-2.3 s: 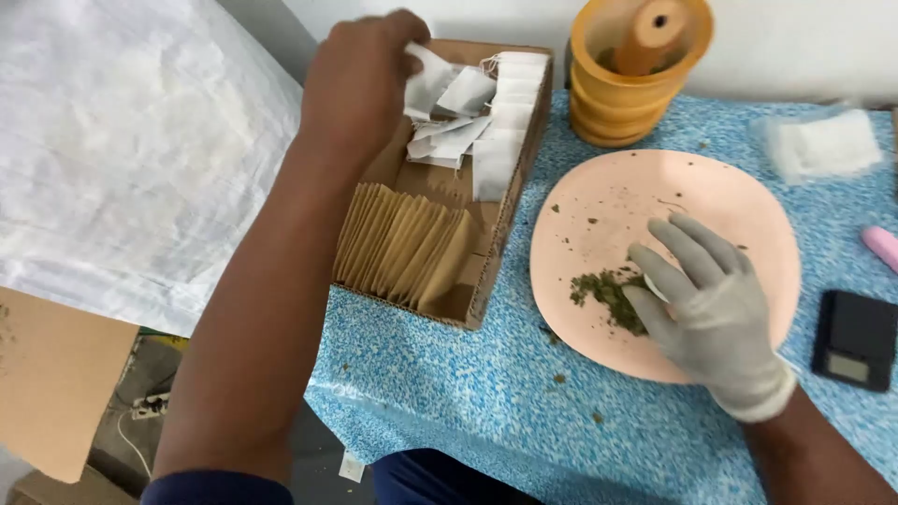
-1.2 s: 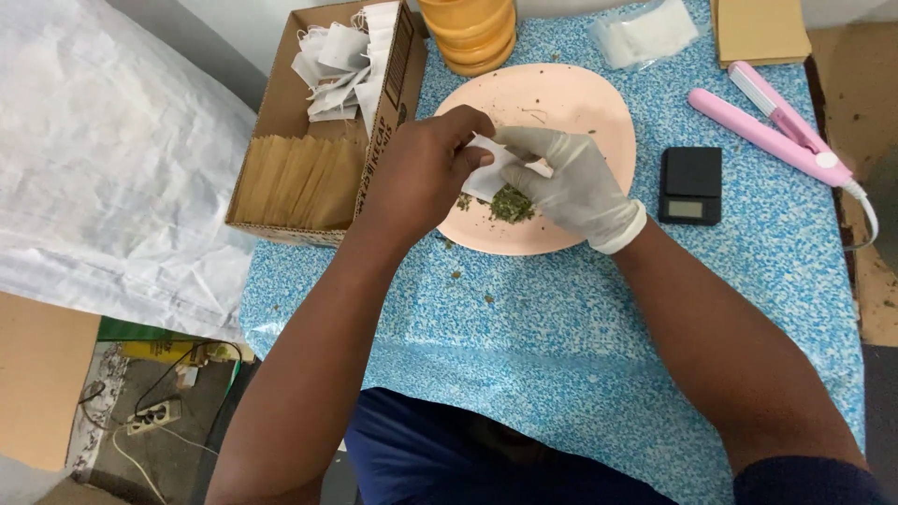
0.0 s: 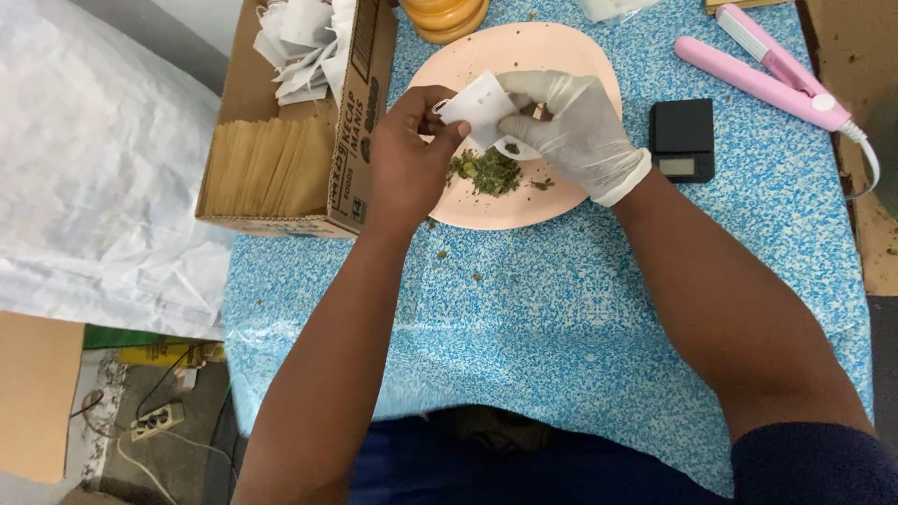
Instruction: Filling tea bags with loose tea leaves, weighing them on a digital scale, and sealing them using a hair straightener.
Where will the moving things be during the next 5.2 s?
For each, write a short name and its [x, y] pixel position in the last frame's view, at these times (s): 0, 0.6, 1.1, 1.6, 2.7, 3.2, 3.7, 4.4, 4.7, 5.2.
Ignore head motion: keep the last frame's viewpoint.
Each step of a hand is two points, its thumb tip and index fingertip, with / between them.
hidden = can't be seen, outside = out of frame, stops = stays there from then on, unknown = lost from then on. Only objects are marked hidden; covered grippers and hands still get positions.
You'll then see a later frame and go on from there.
left hand: [462, 125]/[456, 101] [485, 131]/[472, 103] [472, 124]/[457, 92] [473, 115]/[466, 95] [455, 106]/[461, 113] [449, 116]/[454, 111] [452, 115]/[456, 110] [454, 122]/[459, 121] stops
right hand: [502, 121]/[484, 93] [487, 128]/[485, 101] [533, 93]/[531, 45] [528, 97]/[530, 55] [488, 130]/[499, 93] [605, 11]/outside [689, 153]/[695, 126] [690, 180]/[705, 150] [712, 161]/[735, 125] [712, 160]/[739, 119]

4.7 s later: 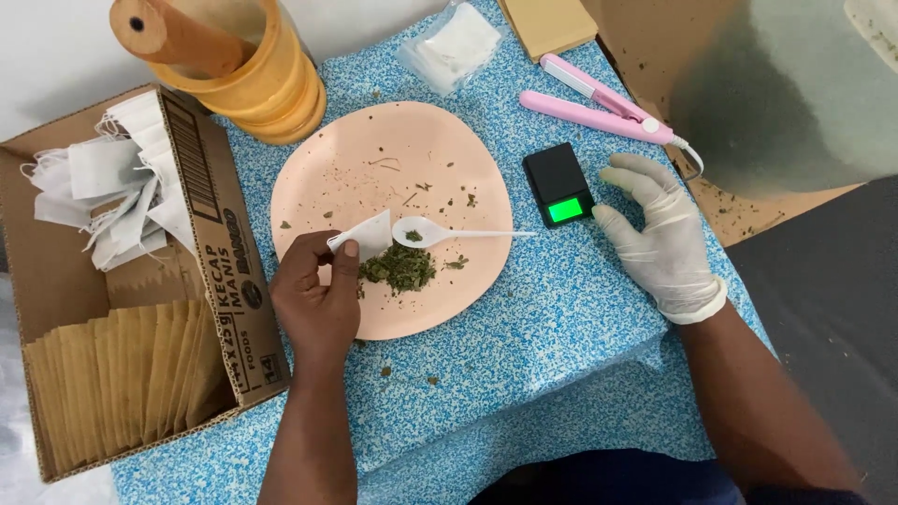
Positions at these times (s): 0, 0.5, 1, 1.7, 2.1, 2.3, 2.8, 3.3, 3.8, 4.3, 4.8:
white drawstring tea bag: [366, 234] [367, 235] [368, 235] [384, 230] [509, 224] [528, 224] [547, 240] [548, 265] [583, 150] [552, 154] [553, 158]
left hand: [344, 245]/[347, 241] [345, 246]/[348, 239] [345, 244]/[351, 239] [357, 238]/[366, 236] [483, 225]/[489, 224] [503, 226]/[510, 232] [510, 249]/[500, 226] [521, 261]/[523, 253] [370, 279]/[369, 265] [340, 291]/[338, 275] [340, 290]/[336, 275]
right hand: [594, 206]/[601, 173] [594, 206]/[602, 167] [594, 206]/[601, 168] [597, 207]/[608, 169] [529, 252]/[527, 206] [531, 253]/[531, 217] [563, 245]/[568, 224] [552, 261]/[561, 244] [595, 172]/[603, 149] [563, 168]/[581, 140] [600, 155]/[602, 138]

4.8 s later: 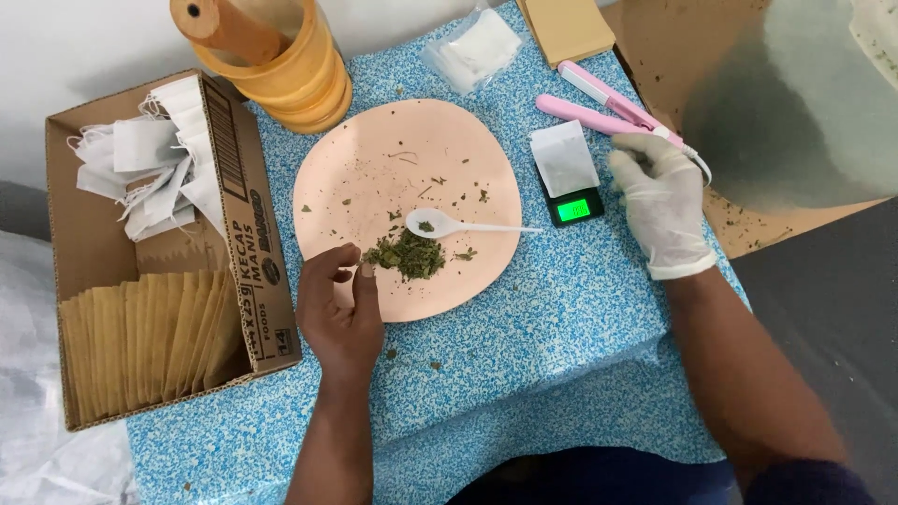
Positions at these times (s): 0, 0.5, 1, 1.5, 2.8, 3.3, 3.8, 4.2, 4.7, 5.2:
white drawstring tea bag: [564, 159] [564, 159] [564, 159] [564, 159] [562, 157] [581, 136] [445, 222] [372, 231] [361, 238] [380, 241]
white plastic spoon: [467, 226] [467, 226] [467, 226] [467, 226] [467, 226] [467, 226] [467, 226] [467, 226] [469, 219] [439, 206]
left hand: [355, 267]/[352, 253] [361, 267]/[356, 252] [360, 266]/[357, 252] [359, 266]/[358, 252] [362, 266]/[360, 252] [365, 266]/[357, 250] [423, 251]/[411, 215] [349, 236]/[353, 233] [340, 236]/[347, 230] [360, 247]/[361, 239]
right hand: [609, 158]/[613, 142] [618, 152]/[617, 139] [617, 153]/[615, 139] [616, 154]/[614, 140] [589, 169]/[597, 149] [606, 161]/[610, 134] [488, 243]/[502, 195] [452, 234]/[455, 204] [471, 234]/[479, 219] [433, 211]/[440, 198]

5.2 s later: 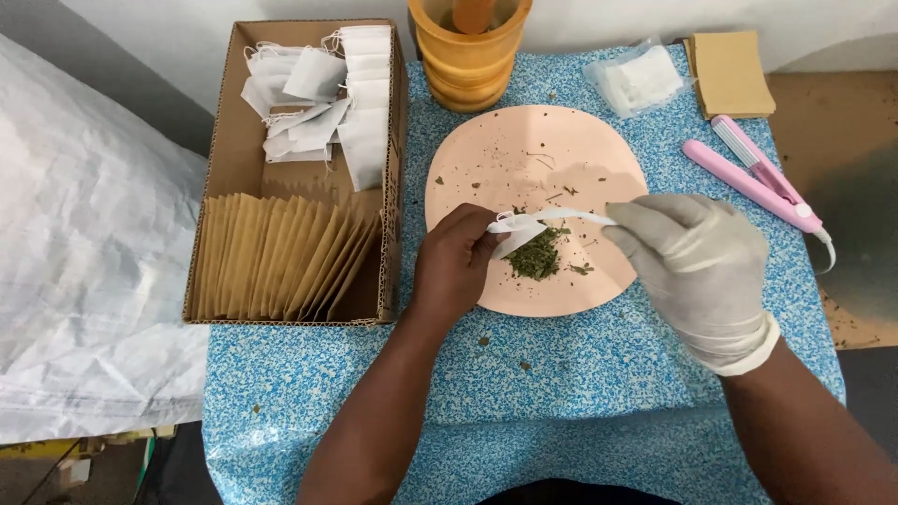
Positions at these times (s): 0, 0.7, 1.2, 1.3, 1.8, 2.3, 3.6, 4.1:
white drawstring tea bag: [516, 231] [516, 236] [512, 221] [515, 219] [521, 223] [531, 224] [533, 223] [533, 231]
white plastic spoon: [586, 216] [565, 222] [579, 214] [582, 212] [579, 218] [578, 221] stops
left hand: [496, 232]/[499, 225] [508, 237]/[512, 207] [506, 240]/[490, 197] [508, 244]/[488, 200] [497, 232]/[495, 211] [497, 231]/[501, 207] stops
right hand: [600, 219]/[613, 208] [584, 215]/[594, 223] [592, 218]/[597, 202] [598, 212]/[604, 205] [594, 222]/[597, 207] [590, 223]/[591, 210] [579, 221]/[585, 220] [582, 231]/[577, 229]

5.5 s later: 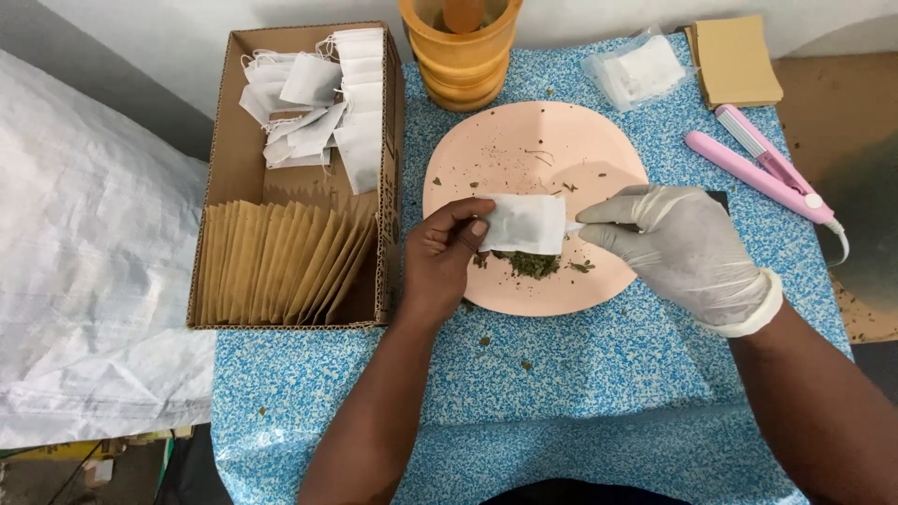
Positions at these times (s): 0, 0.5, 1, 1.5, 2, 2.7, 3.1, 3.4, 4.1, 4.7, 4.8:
white drawstring tea bag: [522, 224] [518, 220] [521, 243] [505, 239] [480, 227] [457, 228] [460, 227] [470, 221] [507, 215] [505, 226] [494, 225]
left hand: [482, 224]/[489, 204] [479, 220]/[480, 201] [526, 274]/[524, 191] [493, 250]/[501, 195] [485, 243]/[477, 183] [483, 236]/[473, 189] [480, 234]/[468, 187] [483, 249]/[455, 173] [493, 220]/[510, 208] [491, 225]/[503, 218] [488, 222]/[492, 222]
right hand: [581, 234]/[578, 222] [592, 232]/[586, 216] [575, 242]/[569, 233] [584, 249]/[576, 228] [603, 231]/[601, 214] [595, 228]/[594, 219] [523, 248]/[533, 221] [492, 261]/[493, 233] [546, 209]/[547, 191] [559, 214]/[556, 196] [632, 202]/[626, 188]

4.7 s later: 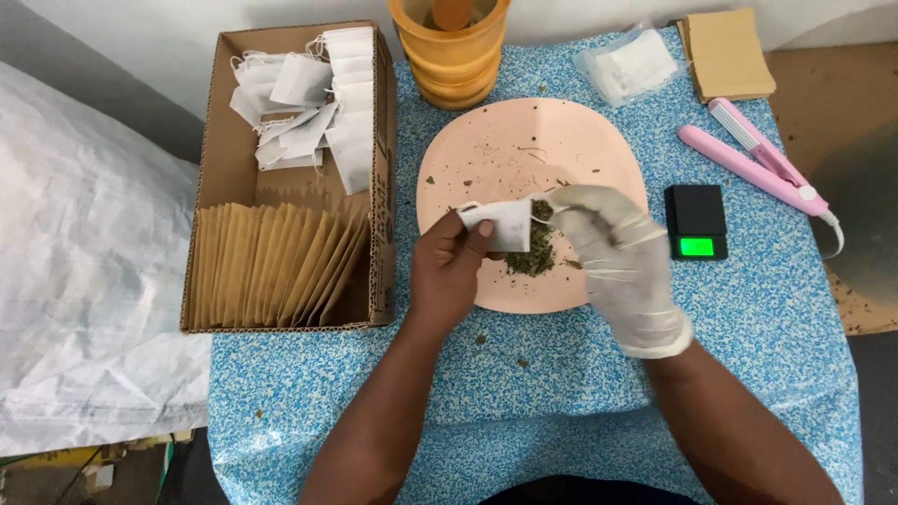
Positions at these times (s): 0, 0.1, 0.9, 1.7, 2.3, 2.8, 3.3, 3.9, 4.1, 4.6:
white drawstring tea bag: [500, 224] [489, 223] [475, 221] [472, 226] [472, 226] [476, 225] [472, 228] [477, 225] [481, 227] [639, 236]
left hand: [486, 224]/[498, 215] [483, 220]/[486, 220] [467, 223]/[469, 225] [459, 229]/[460, 220] [460, 229]/[461, 221] [467, 227]/[466, 216] [460, 229]/[459, 219] [468, 228]/[469, 220] [470, 229]/[473, 222] [627, 233]/[622, 233]
right hand: [553, 210]/[549, 193] [626, 197]/[619, 184] [764, 215]/[722, 200] [736, 212]/[710, 209] [738, 214]/[712, 207] [795, 216]/[739, 220] [782, 222]/[730, 233] [759, 227]/[727, 235] [815, 225]/[755, 217] [718, 248]/[724, 214]

